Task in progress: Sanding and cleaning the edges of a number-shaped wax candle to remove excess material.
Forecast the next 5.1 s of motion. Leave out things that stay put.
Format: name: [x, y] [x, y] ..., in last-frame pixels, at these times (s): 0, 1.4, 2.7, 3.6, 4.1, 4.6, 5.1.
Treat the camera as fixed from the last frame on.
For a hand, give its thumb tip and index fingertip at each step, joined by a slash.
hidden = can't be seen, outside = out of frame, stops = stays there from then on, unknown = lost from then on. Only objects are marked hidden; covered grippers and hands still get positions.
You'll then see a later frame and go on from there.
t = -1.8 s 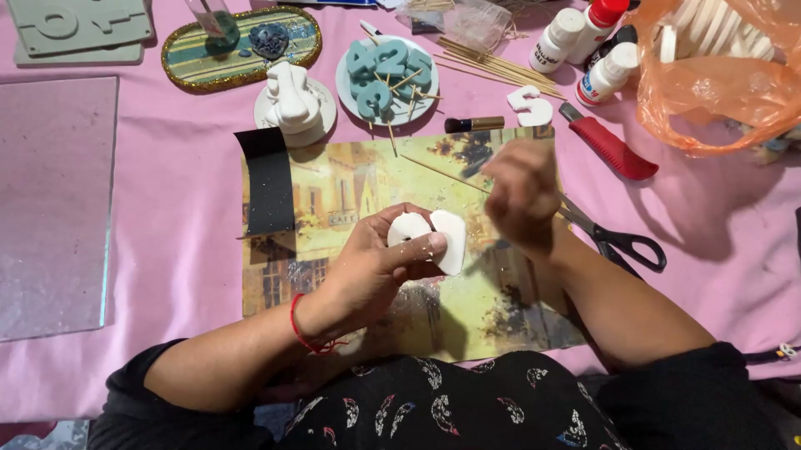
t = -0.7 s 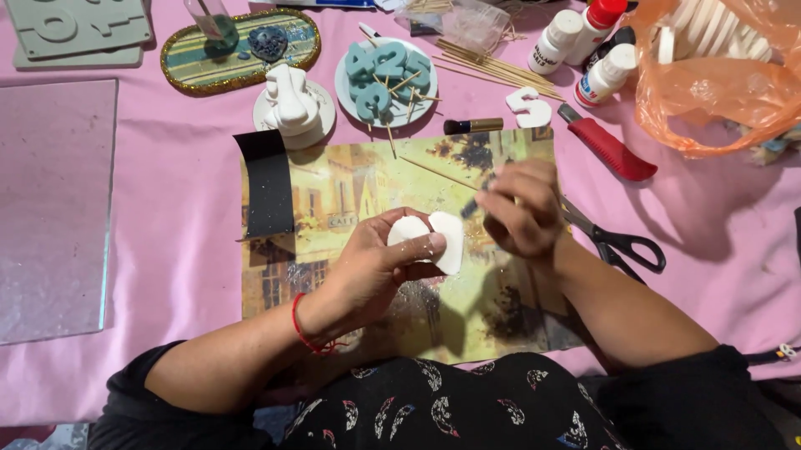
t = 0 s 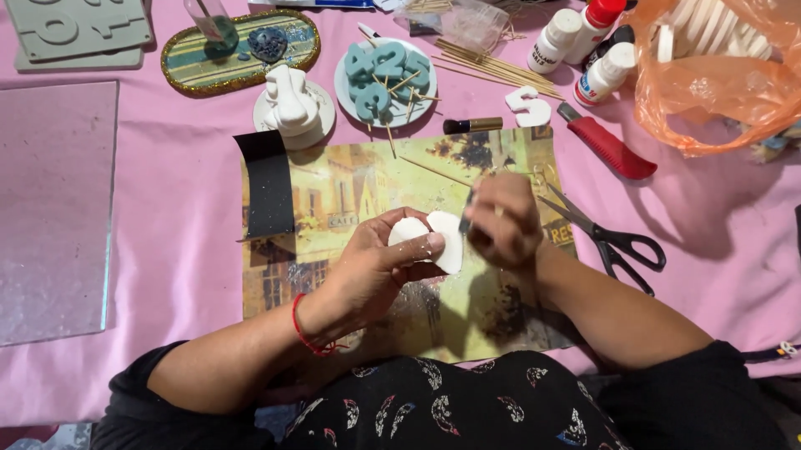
white number 2 wax candle: [427, 241] [426, 235] [426, 244] [425, 244] [416, 236] [437, 229] [440, 230]
small folded strip of black sandpaper: [469, 210] [473, 206] [452, 226] [458, 203] [489, 177] [465, 270] [480, 210]
left hand: [444, 236]/[435, 231] [437, 245]/[437, 230] [430, 245]/[431, 232] [431, 244]/[431, 228] [433, 241]/[427, 217] [441, 242]/[448, 227] [443, 238]/[449, 230]
right hand: [465, 215]/[466, 211] [480, 194]/[467, 199] [461, 220]/[447, 225] [475, 195]/[457, 198] [486, 170]/[489, 170] [459, 267]/[460, 277] [477, 206]/[475, 208]

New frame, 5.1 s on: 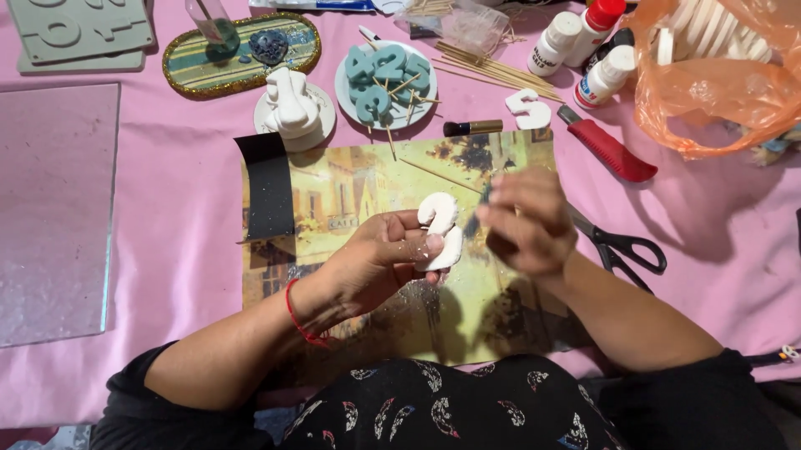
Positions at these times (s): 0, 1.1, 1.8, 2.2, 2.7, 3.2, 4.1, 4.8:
white number 2 wax candle: [439, 231] [439, 229] [431, 230] [430, 230] [433, 232] [427, 220] [430, 224] [435, 215]
small folded strip of black sandpaper: [479, 211] [472, 201] [465, 236] [470, 214] [468, 226] [517, 159] [464, 218] [466, 205]
left hand: [442, 239]/[448, 231] [439, 229]/[449, 230] [433, 228]/[437, 233] [429, 224]/[434, 229] [442, 224]/[444, 230] [441, 223]/[437, 212] [444, 244]/[437, 223] [443, 245]/[424, 222]
right hand: [476, 207]/[474, 208] [478, 198]/[468, 198] [465, 223]/[466, 236] [468, 206]/[467, 216] [462, 226]/[461, 234] [526, 157]/[513, 159] [475, 219]/[462, 217] [473, 187]/[465, 204]

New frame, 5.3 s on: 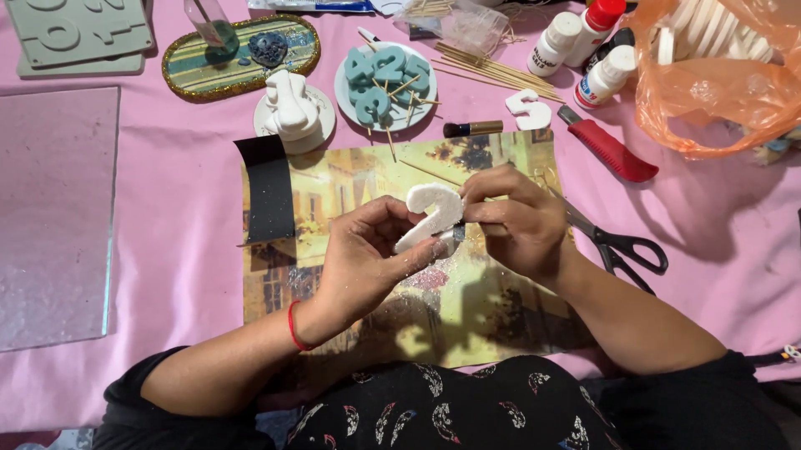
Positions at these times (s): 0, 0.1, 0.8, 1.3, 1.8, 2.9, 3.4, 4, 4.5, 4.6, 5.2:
white number 2 wax candle: [434, 219] [434, 220] [429, 226] [437, 271] [434, 277] [432, 236] [428, 222] [421, 214] stops
small folded strip of black sandpaper: [461, 220] [463, 200] [464, 230] [474, 202] [466, 219] [485, 192] [450, 221] [439, 206] [435, 201] [438, 205] [447, 198]
left hand: [443, 245]/[424, 225] [443, 245]/[424, 226] [448, 250]/[432, 227] [444, 255]/[439, 262] [451, 263]/[439, 266] [429, 233]/[434, 226] [412, 216]/[426, 198] [404, 209]/[414, 189] [414, 221]/[419, 190] [412, 220]/[417, 191] [402, 216]/[409, 191]
right hand: [480, 224]/[463, 218] [470, 189]/[463, 203] [471, 213]/[466, 231] [481, 186]/[472, 199] [483, 210]/[463, 215] [479, 191]/[472, 183] [459, 209]/[456, 206] [444, 205]/[448, 206] [448, 207]/[434, 206] [450, 207]/[438, 210] [470, 214]/[463, 195]

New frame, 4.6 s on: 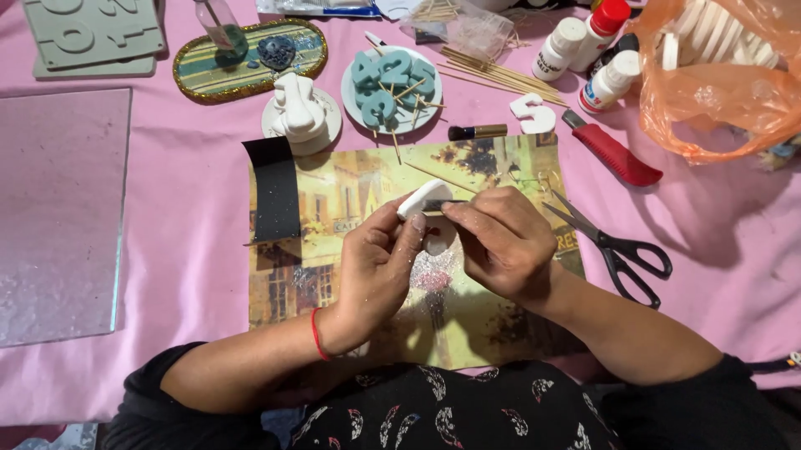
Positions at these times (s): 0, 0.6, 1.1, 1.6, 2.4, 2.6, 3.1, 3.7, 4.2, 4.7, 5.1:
white number 2 wax candle: [428, 214] [425, 213] [427, 213] [429, 216] [431, 218] [438, 224] [442, 226] [439, 232] [439, 236] [431, 231] [426, 213]
small folded strip of black sandpaper: [442, 205] [451, 199] [466, 177] [465, 192] [464, 206] [484, 194] [485, 178] [468, 214] [473, 196] [488, 165] [465, 207]
left hand: [416, 220]/[422, 191] [406, 216]/[413, 192] [406, 208]/[412, 192] [400, 214]/[411, 204] [410, 214]/[423, 200] [416, 213]/[429, 199] [414, 218]/[433, 203] [421, 225]/[432, 206] [423, 222]/[434, 206] [422, 215]/[439, 195] [432, 228]/[432, 203]
right hand: [454, 207]/[442, 210] [474, 215]/[467, 196] [489, 179]/[469, 178] [473, 193]/[463, 194] [467, 204]/[461, 211] [489, 192]/[482, 200] [485, 179]/[481, 184] [475, 218]/[466, 220] [485, 206]/[471, 204] [502, 164]/[483, 170] [484, 209]/[467, 216]

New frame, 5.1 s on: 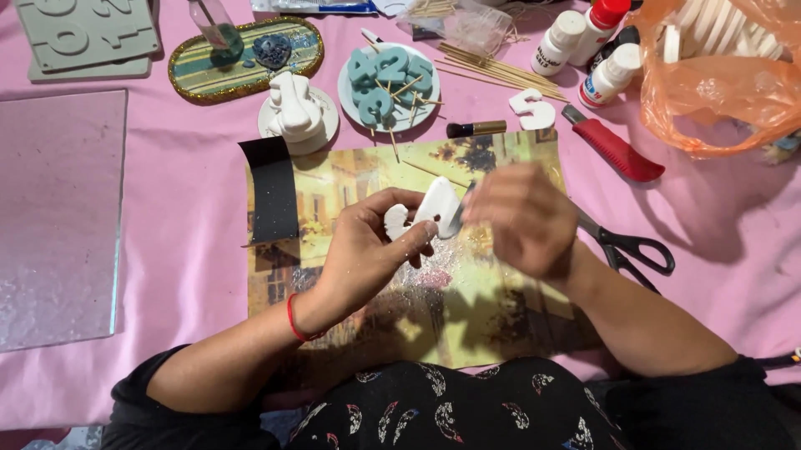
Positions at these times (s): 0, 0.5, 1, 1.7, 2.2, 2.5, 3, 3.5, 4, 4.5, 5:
white number 2 wax candle: [423, 212] [418, 215] [417, 223] [416, 233] [419, 229] [419, 231] [419, 227] [419, 226] [432, 246] [434, 249] [438, 253]
small folded strip of black sandpaper: [462, 206] [467, 195] [447, 238] [500, 162] [455, 228] [455, 225] [457, 211] [467, 184] [458, 220] [474, 197] [472, 212]
left hand: [429, 228]/[429, 202] [424, 228]/[427, 214] [431, 227]/[429, 223] [426, 234]/[425, 228] [442, 235]/[439, 218] [443, 237]/[441, 220] [438, 232]/[440, 217] [426, 229]/[429, 214] [430, 248]/[441, 233] [432, 248]/[445, 235] [431, 239]/[440, 239]
right hand: [481, 208]/[464, 215] [469, 196]/[468, 197] [454, 248]/[444, 251] [512, 171]/[495, 169] [470, 230]/[455, 233] [471, 227]/[457, 228] [481, 209]/[457, 213] [486, 180]/[472, 186] [460, 215]/[460, 227] [490, 182]/[475, 197] [488, 203]/[471, 214]

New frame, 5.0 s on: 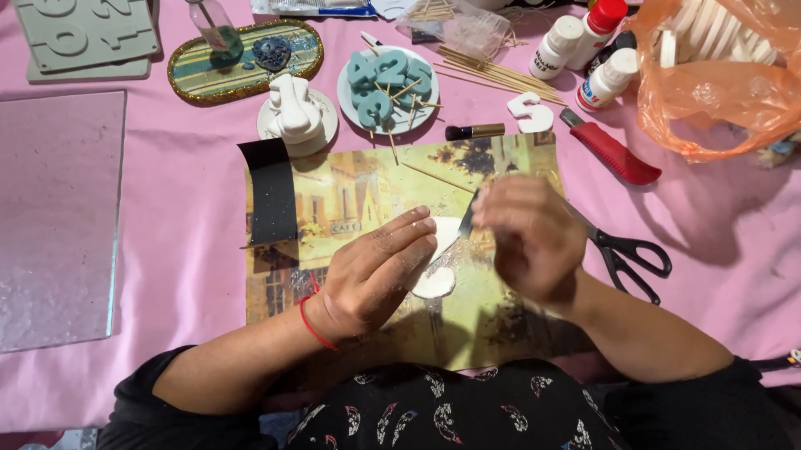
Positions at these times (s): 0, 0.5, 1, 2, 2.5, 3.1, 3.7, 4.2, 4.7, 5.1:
small folded strip of black sandpaper: [469, 214] [463, 199] [457, 209] [451, 220] [449, 230] [453, 229] [454, 223] [464, 234] [480, 177] [480, 206]
left hand: [429, 241]/[437, 240] [425, 239]/[426, 241] [428, 239]/[430, 243] [426, 239]/[427, 244] [426, 238]/[430, 245] [426, 242]/[430, 247] [425, 241]/[426, 248] [426, 254]/[437, 257] [434, 262]/[444, 259] [442, 253]/[442, 251]
right hand: [485, 205]/[469, 216] [472, 195]/[458, 202] [471, 204]/[452, 212] [465, 221]/[447, 222] [458, 229]/[446, 234] [467, 225]/[450, 233] [463, 223]/[454, 222] [466, 246]/[462, 244] [485, 173]/[483, 179] [484, 202]/[486, 209]

